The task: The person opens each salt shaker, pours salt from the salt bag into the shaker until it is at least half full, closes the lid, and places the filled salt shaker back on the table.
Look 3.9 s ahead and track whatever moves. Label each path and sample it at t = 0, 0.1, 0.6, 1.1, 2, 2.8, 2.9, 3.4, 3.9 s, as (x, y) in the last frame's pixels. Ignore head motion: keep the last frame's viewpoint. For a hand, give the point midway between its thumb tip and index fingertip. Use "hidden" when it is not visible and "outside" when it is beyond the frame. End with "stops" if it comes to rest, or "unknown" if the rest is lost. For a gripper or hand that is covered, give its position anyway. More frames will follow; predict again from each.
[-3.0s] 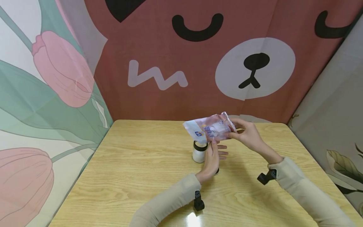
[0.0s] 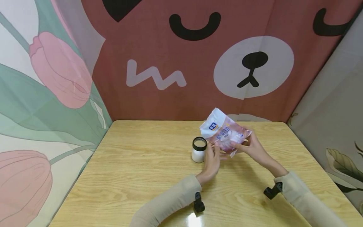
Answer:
pink and white salt bag: (224, 132) (224, 132) (227, 132) (229, 134) (235, 139) (242, 143) (242, 143) (243, 145) (243, 145)
left hand: (220, 143) (220, 143) (220, 143) (220, 143) (223, 143) (227, 145) (228, 145) (231, 148) (233, 148)
right hand: (238, 136) (240, 135) (242, 135) (242, 141) (243, 150) (244, 153) (245, 152) (249, 152) (251, 151)

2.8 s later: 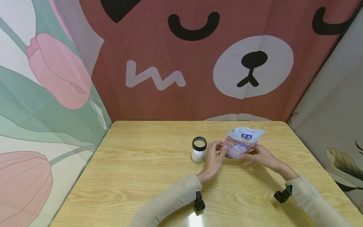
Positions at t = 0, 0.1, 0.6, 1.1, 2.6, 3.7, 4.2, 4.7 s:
pink and white salt bag: (242, 143) (241, 142) (243, 144) (243, 145) (247, 151) (246, 149) (251, 157) (252, 158)
left hand: (227, 144) (228, 145) (230, 148) (232, 148) (234, 158) (233, 155) (235, 160) (235, 159)
right hand: (244, 153) (245, 152) (249, 152) (251, 151) (252, 156) stops

